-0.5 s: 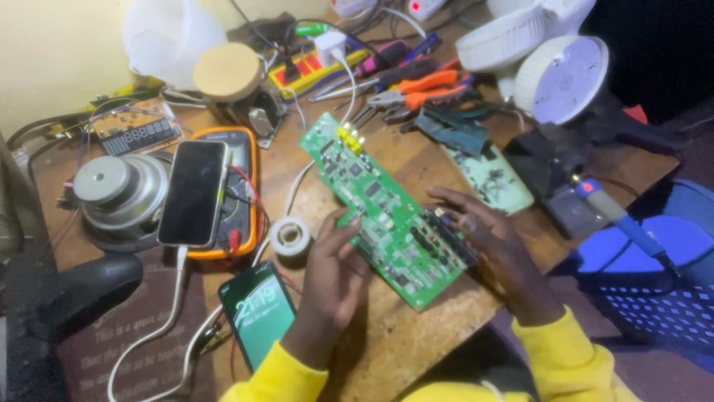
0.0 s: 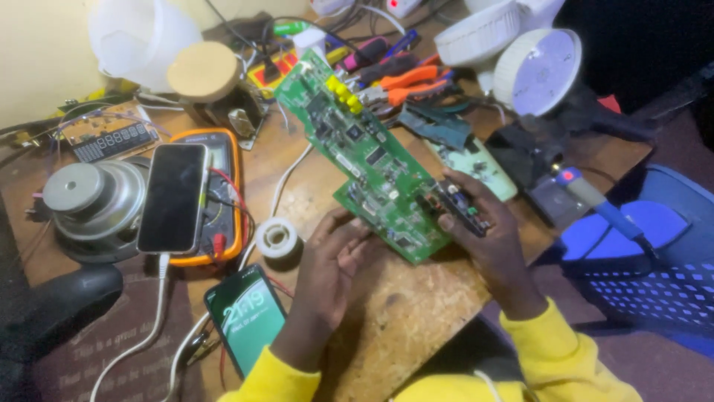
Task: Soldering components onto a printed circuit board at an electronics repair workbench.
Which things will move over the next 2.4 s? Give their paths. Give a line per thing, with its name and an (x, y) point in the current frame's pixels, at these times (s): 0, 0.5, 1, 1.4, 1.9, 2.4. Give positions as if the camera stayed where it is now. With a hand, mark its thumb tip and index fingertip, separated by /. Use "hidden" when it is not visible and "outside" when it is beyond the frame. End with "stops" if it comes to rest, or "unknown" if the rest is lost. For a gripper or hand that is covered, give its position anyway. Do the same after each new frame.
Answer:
green printed circuit board: (374, 162) (371, 160) (323, 202) (349, 212) (361, 221) (363, 221)
left hand: (361, 222)/(360, 209) (359, 218)/(371, 211) (342, 237)/(325, 251) (332, 218)/(344, 215) (334, 215)/(349, 224) (338, 216)/(352, 226)
right hand: (441, 217)/(449, 175) (445, 221)/(460, 186) (418, 263)/(400, 249) (415, 240)/(405, 206) (427, 251)/(420, 221) (427, 252)/(425, 229)

